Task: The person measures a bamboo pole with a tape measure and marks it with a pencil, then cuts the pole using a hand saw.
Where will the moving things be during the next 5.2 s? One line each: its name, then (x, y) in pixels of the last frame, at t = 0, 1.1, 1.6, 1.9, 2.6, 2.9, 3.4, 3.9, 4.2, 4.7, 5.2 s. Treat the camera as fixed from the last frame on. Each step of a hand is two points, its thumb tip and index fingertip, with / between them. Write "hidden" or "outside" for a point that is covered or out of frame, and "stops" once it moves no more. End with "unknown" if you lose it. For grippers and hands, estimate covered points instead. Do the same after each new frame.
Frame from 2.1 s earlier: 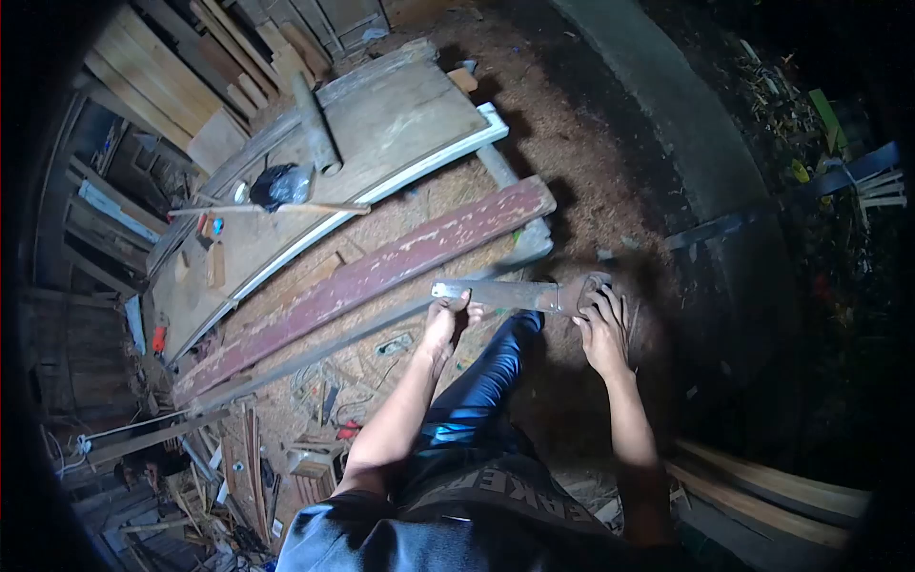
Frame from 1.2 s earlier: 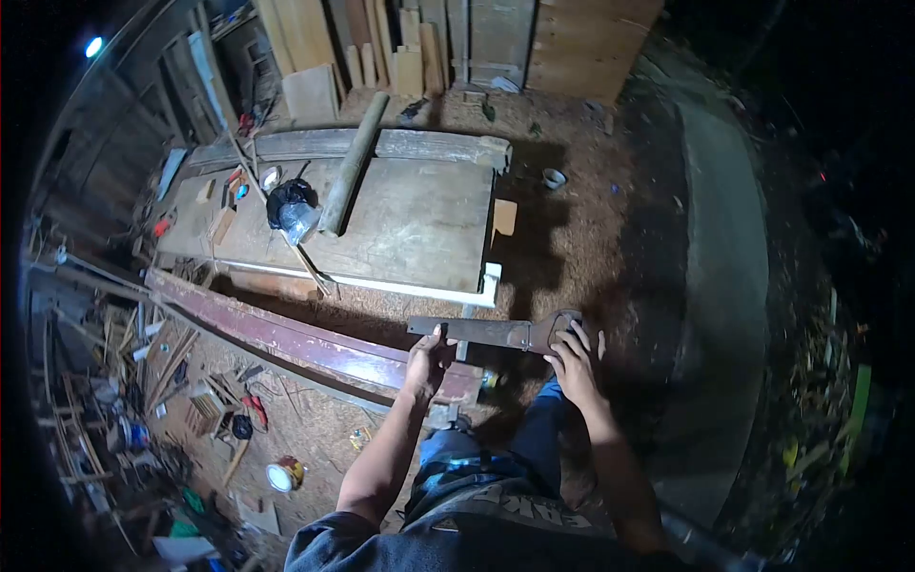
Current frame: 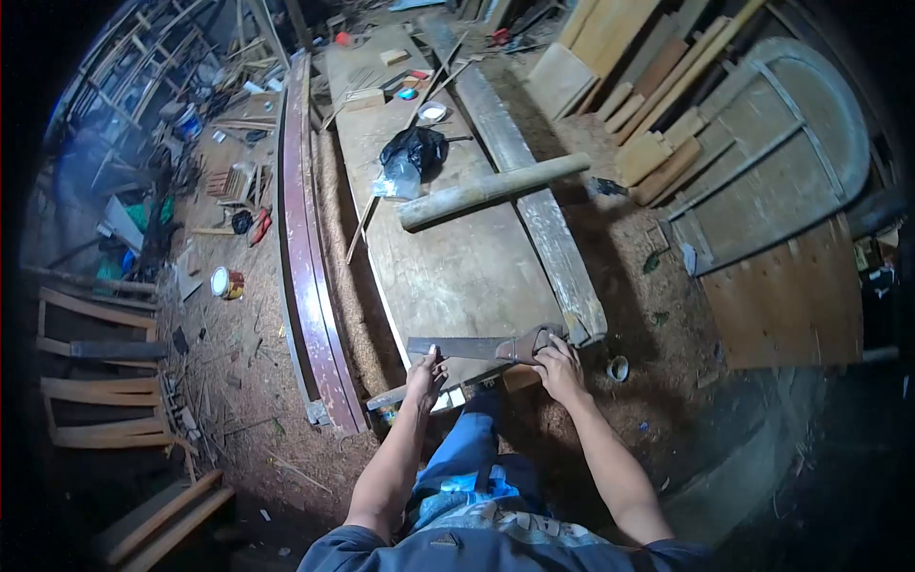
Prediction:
hand saw with brown handle: (489, 347) (470, 240) stops
left hand: (432, 345)/(437, 348) (437, 270)/(437, 276) (413, 272)/(412, 274) (392, 245)/(389, 245) (400, 193)/(389, 189) (405, 165)/(392, 160) (394, 152)/(382, 144) (408, 118)/(397, 113) (409, 107)/(398, 102) (418, 95)/(404, 88) (409, 101)/(397, 92)
right hand: (537, 362)/(537, 353) (528, 260)/(519, 247) (543, 240)/(537, 227) (538, 181)/(530, 171) (489, 146)/(486, 137) (481, 131)/(480, 118) (470, 125)/(470, 111) (487, 143)/(487, 120) stops

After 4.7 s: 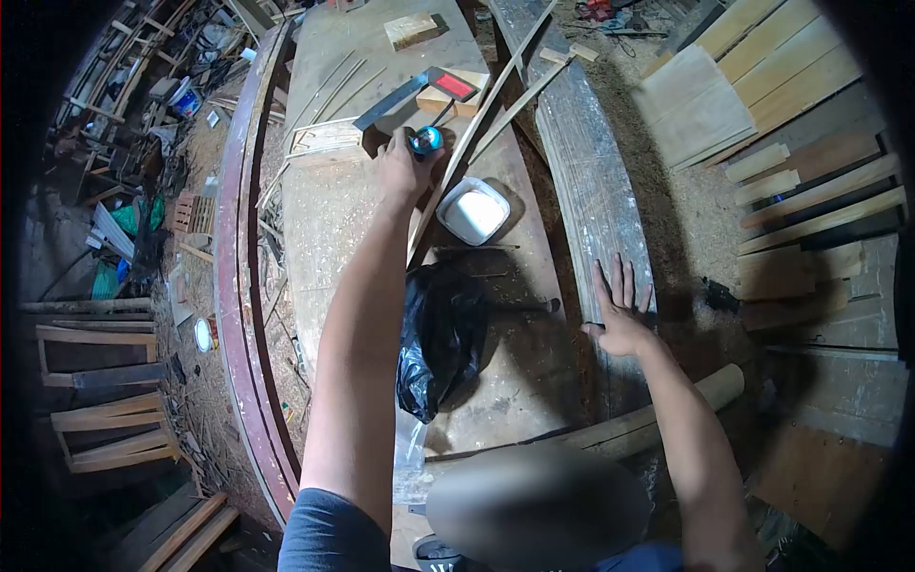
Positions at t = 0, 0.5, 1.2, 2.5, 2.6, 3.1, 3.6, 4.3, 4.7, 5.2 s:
blue and pink tape measure: (425, 140) (382, 198) (474, 458) (524, 508) (525, 509) (552, 494) (568, 502) (579, 506) (607, 494) (636, 485)
left hand: (445, 149)/(412, 127) (403, 218)/(371, 183) (481, 482)/(457, 446) (494, 508)/(497, 493) (493, 509)/(497, 495) (481, 501)/(486, 490) (499, 520)/(496, 511) (507, 520)/(501, 512) (486, 508)/(486, 501) (472, 503)/(479, 491)
right hand: (587, 326)/(599, 258) (588, 325)/(599, 260) (533, 484)/(535, 441) (520, 539)/(520, 504) (521, 538)/(520, 502) (544, 518)/(540, 488) (560, 509)/(554, 483) (556, 521)/(567, 497) (592, 502)/(586, 482) (616, 484)/(625, 471)

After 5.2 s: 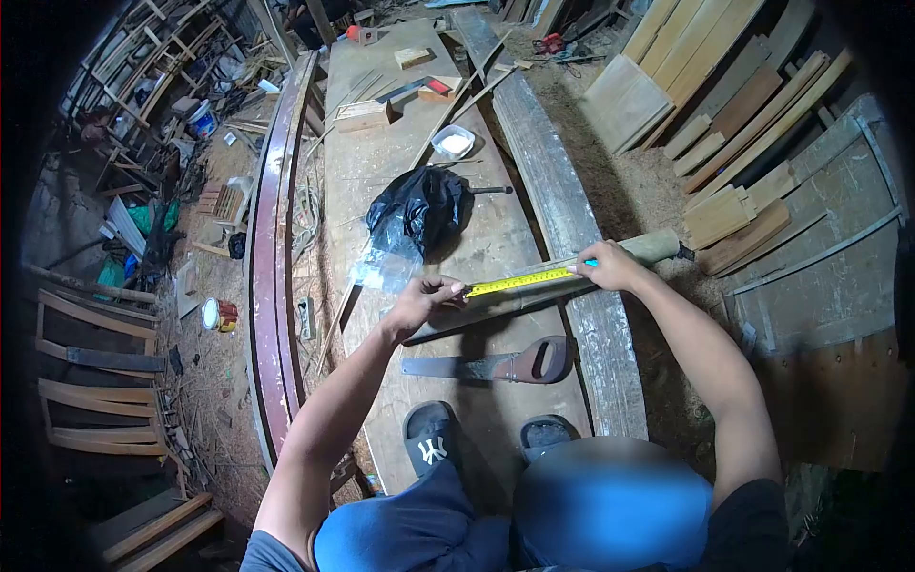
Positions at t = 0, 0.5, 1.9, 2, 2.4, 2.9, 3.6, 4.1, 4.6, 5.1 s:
blue and pink tape measure: (589, 265) (555, 269) (509, 274) (527, 268) (586, 263) (599, 262) stops
left hand: (457, 283)/(463, 287) (368, 306)/(377, 305) (384, 314)/(390, 327) stops
right hand: (572, 266)/(580, 267) (538, 275)/(549, 273) (496, 281)/(506, 273) (510, 277)/(524, 270) (571, 270)/(589, 268) (582, 267)/(600, 257) (591, 266)/(595, 259) stops

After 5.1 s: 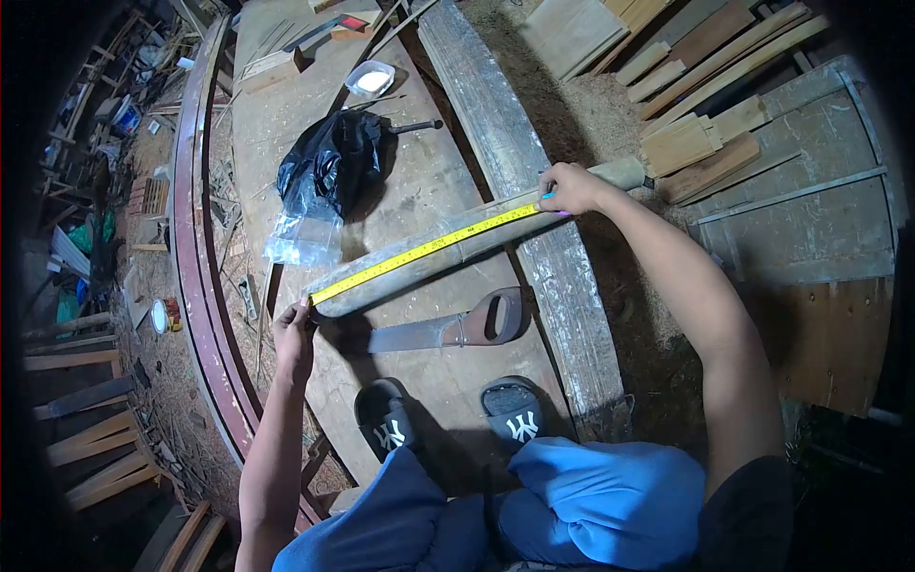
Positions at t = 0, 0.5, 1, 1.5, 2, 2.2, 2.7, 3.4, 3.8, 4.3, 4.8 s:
blue and pink tape measure: (550, 197) (552, 198) (559, 201) (551, 209) (532, 218) (529, 214) (540, 210) (553, 217) (556, 220) (577, 229) (549, 272)
left hand: (303, 293)/(312, 301) (300, 295)/(311, 300) (299, 299)/(312, 299) (299, 288)/(301, 284) (306, 288)/(312, 289) (298, 281)/(308, 286) (290, 284)/(300, 292) (290, 291)/(300, 304) (291, 290)/(300, 301) (287, 281)/(296, 278) (290, 266)/(298, 264)
right hand: (541, 204)/(546, 193) (541, 204)/(541, 196) (548, 207)/(548, 204) (541, 211)/(537, 206) (522, 219)/(518, 215) (519, 215)/(512, 212) (529, 210)/(517, 207) (533, 207)/(533, 207) (526, 211)/(533, 211) (555, 208)/(562, 220) (563, 236)/(554, 244)

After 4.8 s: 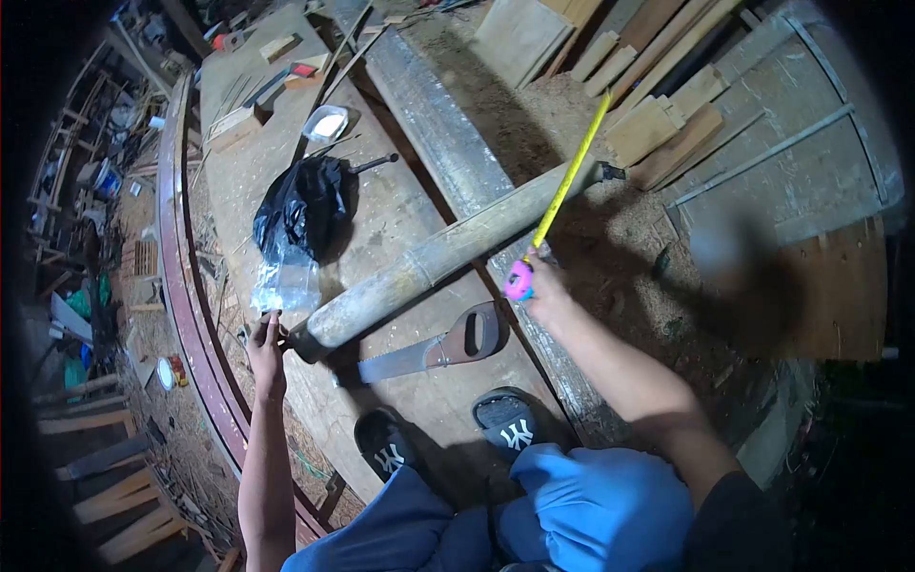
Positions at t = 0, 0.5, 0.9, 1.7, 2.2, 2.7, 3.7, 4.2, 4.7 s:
blue and pink tape measure: (519, 282) (470, 256) (435, 272) (425, 272) (419, 270) (418, 267) (411, 266) stops
thick bamboo pole: (455, 249) (455, 249) (462, 241) (460, 242) (461, 243) (460, 243) (450, 263) stops
left hand: (274, 312)/(282, 310) (295, 293)/(301, 291) (345, 282)/(347, 282) (414, 290)/(398, 263) (422, 286)/(414, 253) (420, 281)/(412, 250) (408, 276)/(403, 246) (399, 276)/(397, 241) (398, 274)/(395, 244)
right hand: (527, 244)/(520, 254) (490, 226)/(484, 227) (458, 237)/(448, 246) (454, 248)/(443, 256) (446, 250)/(436, 255) (455, 239)/(450, 256) (570, 155)/(576, 149) stops

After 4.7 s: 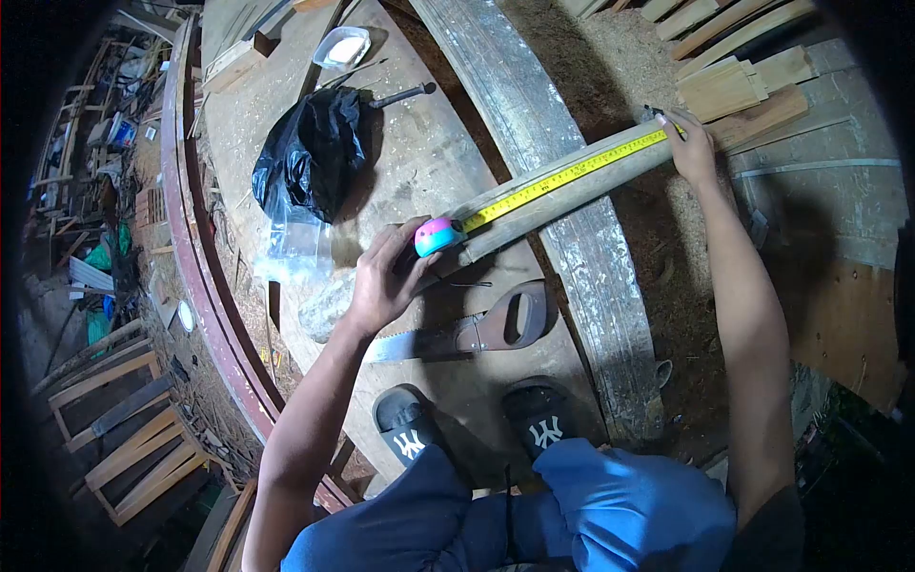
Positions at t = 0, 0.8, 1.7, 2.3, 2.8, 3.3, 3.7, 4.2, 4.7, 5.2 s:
blue and pink tape measure: (437, 236) (429, 240) (428, 239) (428, 236) (430, 240) (437, 251) (442, 259) stops
left hand: (428, 255)/(425, 215) (420, 255)/(415, 222) (419, 255)/(415, 219) (421, 253)/(414, 217) (422, 255)/(416, 216) (424, 266)/(420, 229) (426, 274)/(423, 238) (429, 274)/(424, 234) unknown
right hand: (661, 115)/(668, 109) (662, 115)/(667, 108) (661, 115)/(666, 108) (661, 114)/(665, 106) (664, 116)/(667, 106) (669, 124)/(670, 110) (672, 127)/(673, 113) (673, 127)/(675, 113) (674, 128)/(681, 111) (673, 129)/(687, 126)

